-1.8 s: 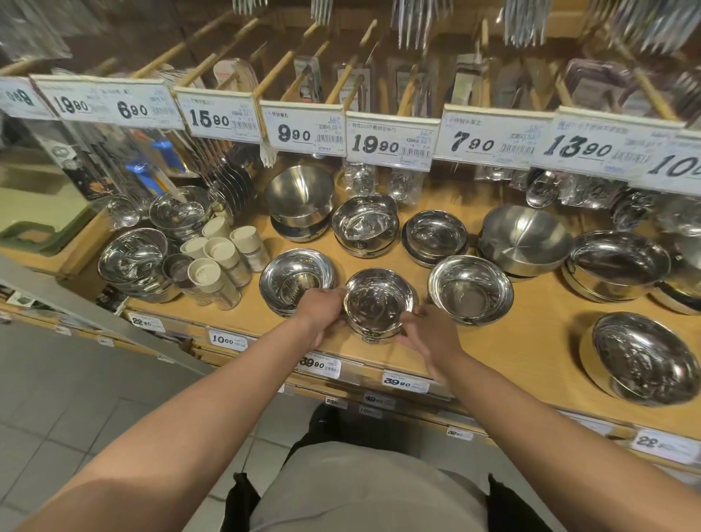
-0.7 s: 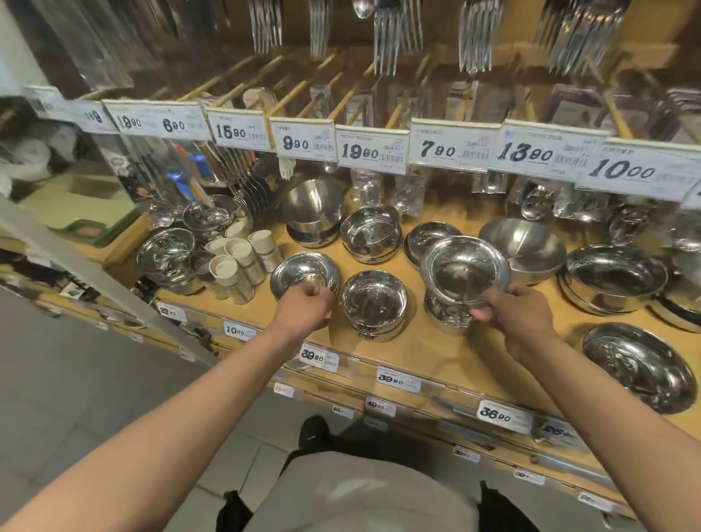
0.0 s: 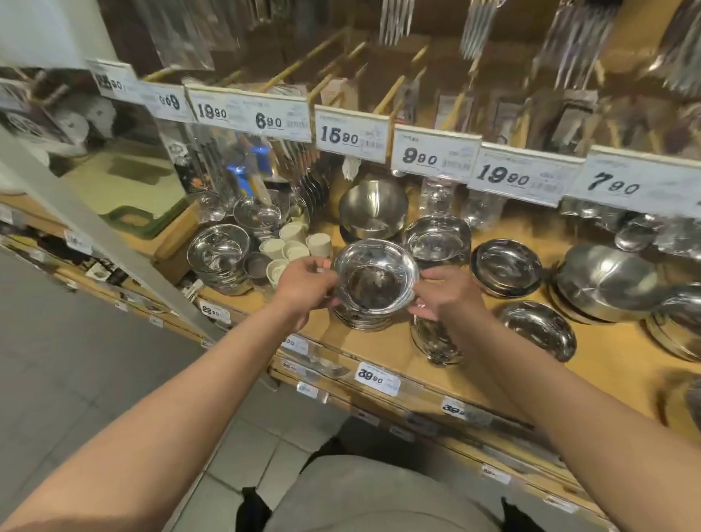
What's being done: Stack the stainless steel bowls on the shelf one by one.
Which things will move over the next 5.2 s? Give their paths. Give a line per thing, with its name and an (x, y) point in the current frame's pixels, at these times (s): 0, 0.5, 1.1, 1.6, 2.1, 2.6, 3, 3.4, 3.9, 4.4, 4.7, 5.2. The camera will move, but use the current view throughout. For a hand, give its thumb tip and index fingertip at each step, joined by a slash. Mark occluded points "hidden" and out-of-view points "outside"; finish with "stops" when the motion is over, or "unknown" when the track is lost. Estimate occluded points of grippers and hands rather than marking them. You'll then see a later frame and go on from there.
wide-rimmed steel bowl: (375, 277) (363, 279) (363, 285) stops
small polished steel bowl: (537, 331) (537, 331) (537, 331) (537, 331) (537, 331) (537, 331) (537, 331) (537, 331) (533, 338) (547, 339) (604, 343) outside
brushed steel bowl: (372, 208) (372, 208) (372, 208) (372, 208) (372, 208) (372, 208) (372, 208) (372, 208) (374, 231) (380, 217) (454, 241) (585, 373)
left hand: (341, 282)/(336, 272) (334, 272)/(329, 274) (326, 283)/(332, 282) (325, 285)/(327, 285) (329, 269)/(330, 265) (357, 246)/(357, 245) (357, 239)/(359, 239) (358, 224)/(356, 229) (366, 228)/(372, 224) (365, 233)/(369, 228) (420, 262)/(425, 258) (551, 377)/(527, 353)
right hand: (408, 287)/(417, 277) (390, 289)/(393, 291) (394, 306)/(394, 307) (395, 304)/(394, 304) (402, 281)/(406, 293) (485, 276)/(480, 294) (498, 288)/(492, 290) (520, 299)/(509, 303) (551, 348)/(571, 363) (564, 363)/(571, 361) (636, 368)/(636, 362) outside

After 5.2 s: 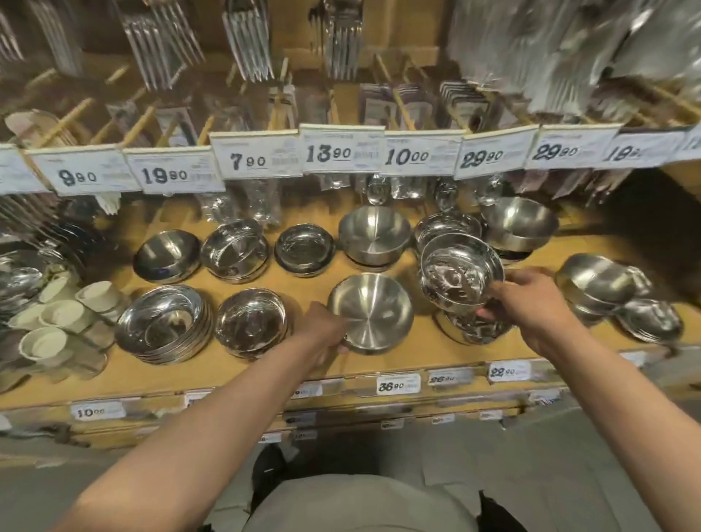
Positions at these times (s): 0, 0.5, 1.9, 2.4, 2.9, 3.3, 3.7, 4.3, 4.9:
small polished steel bowl: (461, 272) (426, 279) (252, 308) stops
left hand: (345, 328)/(329, 315) (359, 336)/(342, 331) (211, 312)/(216, 308) (216, 308)/(221, 306) (215, 311)/(220, 308) (210, 311)/(214, 320) (195, 323)/(206, 327) (171, 315)/(176, 317) (126, 280)/(138, 278)
right hand: (482, 291)/(480, 282) (450, 290)/(446, 279) (270, 295)/(276, 286) (271, 300)/(271, 299) (273, 300)/(271, 297) (275, 299)/(276, 299) (276, 299)/(280, 304) (308, 284)/(308, 295) (266, 243)/(268, 245)

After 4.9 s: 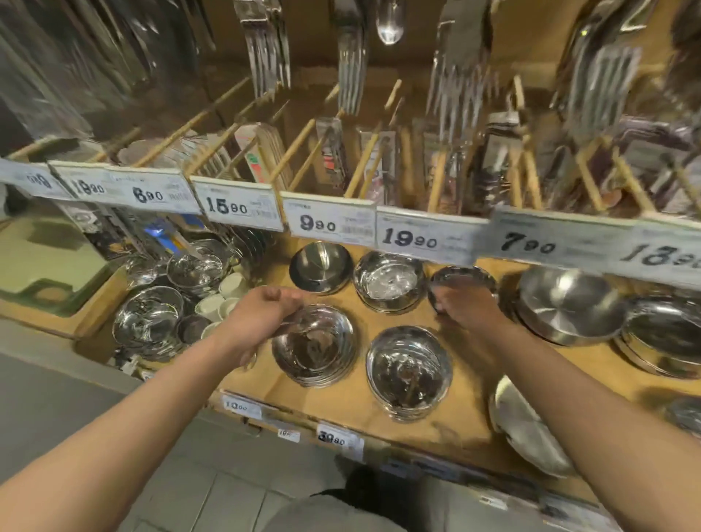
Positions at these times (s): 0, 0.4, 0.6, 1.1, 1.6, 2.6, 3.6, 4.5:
large polished steel bowl: (390, 281) (390, 281) (392, 292) (463, 301) (587, 385) (638, 450) outside outside
left hand: (296, 300)/(307, 301) (276, 292)/(281, 294) (293, 283)/(298, 281) (367, 280)/(369, 281) (525, 338)/(522, 345) (603, 457)/(584, 447) outside/(681, 424) (681, 429)/(686, 440)
right hand: (433, 287)/(434, 289) (403, 279)/(404, 287) (419, 281)/(422, 287) (501, 313)/(504, 308) (631, 430)/(635, 421) outside outside outside

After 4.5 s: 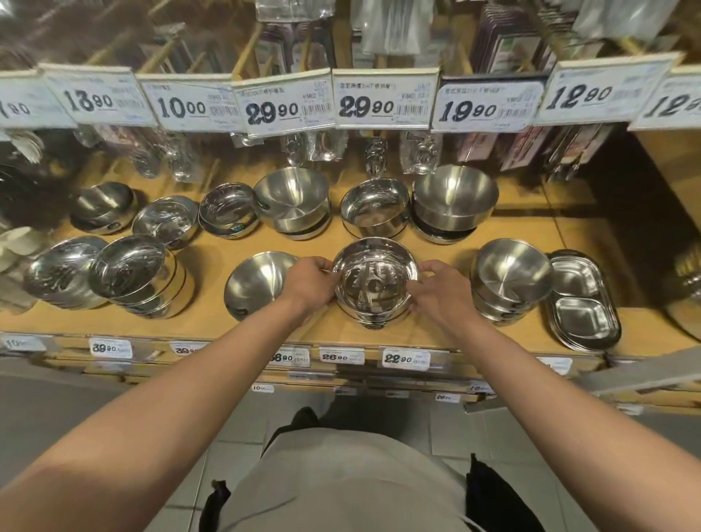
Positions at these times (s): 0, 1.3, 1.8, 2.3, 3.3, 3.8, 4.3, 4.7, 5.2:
brushed steel bowl: (455, 197) (455, 204) (476, 208) (482, 217) (353, 214) (266, 251) (268, 272) (271, 279) (269, 279)
large polished steel bowl: (375, 207) (375, 207) (374, 211) (379, 211) (253, 261) (128, 260) (104, 253) (98, 251) (91, 258)
left hand: (340, 273)/(342, 279) (314, 228)/(319, 223) (367, 225)/(364, 229) (370, 222)/(367, 228) (220, 274)/(229, 281) (81, 290)/(89, 285) (61, 279)/(61, 264) (63, 278)/(44, 265) (60, 286)/(32, 276)
right hand: (407, 285)/(411, 272) (476, 209)/(483, 216) (512, 218)/(514, 219) (515, 241)/(515, 241) (388, 226)/(391, 233) (300, 260)/(301, 254) (299, 269)/(296, 269) (306, 281)/(302, 284) (273, 309)/(290, 311)

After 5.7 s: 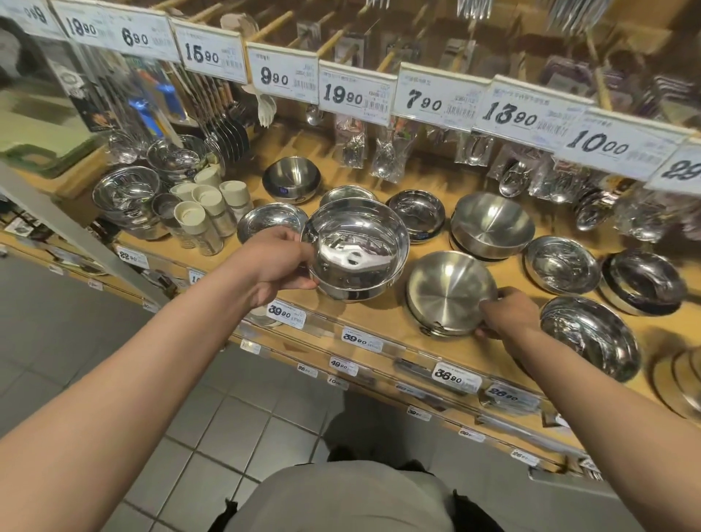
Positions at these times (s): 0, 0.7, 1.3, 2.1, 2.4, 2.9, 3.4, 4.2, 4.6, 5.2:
large polished steel bowl: (355, 248) (363, 243) (356, 246) (372, 257) (451, 276) (615, 321) (633, 295) (599, 320) (598, 329) (594, 328)
left hand: (317, 262)/(310, 250) (322, 259)/(322, 244) (316, 261)/(310, 249) (331, 268)/(326, 257) (409, 272)/(403, 260) (595, 258)/(570, 264) (599, 293)/(588, 284) (561, 311)/(560, 309) (562, 316)/(570, 313) (567, 311)/(559, 313)
right hand: (480, 301)/(484, 303) (475, 318)/(472, 320) (482, 309)/(474, 312) (485, 291)/(500, 298) (503, 271)/(493, 271) (679, 330)/(658, 336) (681, 303)/(678, 312) (648, 326)/(656, 323) (648, 344)/(650, 341) (640, 348)/(643, 342)

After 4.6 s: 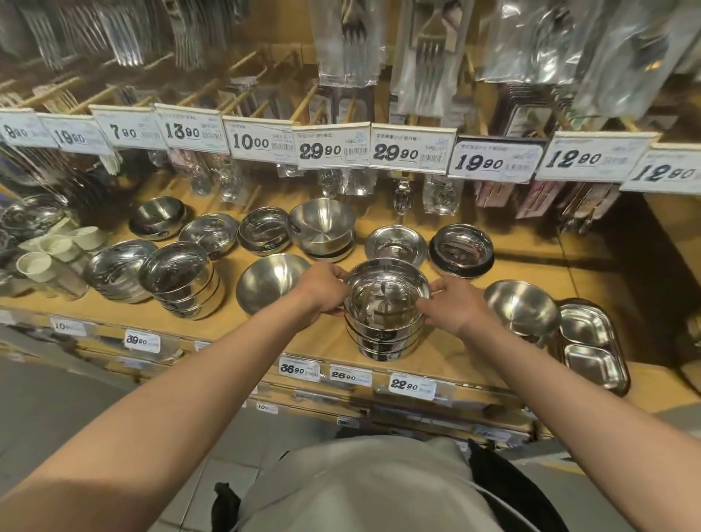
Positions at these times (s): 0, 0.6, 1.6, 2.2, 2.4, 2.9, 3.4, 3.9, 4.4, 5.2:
stack of small brushed steel bowls: (520, 314) (520, 314) (520, 314) (501, 322) (495, 326) (494, 323) (496, 326) (497, 325) (500, 324) (492, 319)
left hand: (352, 291)/(356, 287) (353, 286)/(353, 289) (472, 268)/(480, 280) (487, 285)/(501, 304) (474, 292)/(488, 307) (477, 287)/(486, 302) (473, 293)/(482, 308) (464, 299)/(470, 312) (465, 300)/(475, 313) (358, 221)/(362, 230)
right hand: (418, 300)/(422, 298) (415, 305)/(422, 300) (563, 297)/(547, 304) (549, 307)/(522, 313) (540, 312)/(516, 322) (539, 314)/(519, 322) (539, 316)/(520, 330) (537, 309)/(530, 313) (538, 310)/(529, 311) (493, 254)/(482, 264)

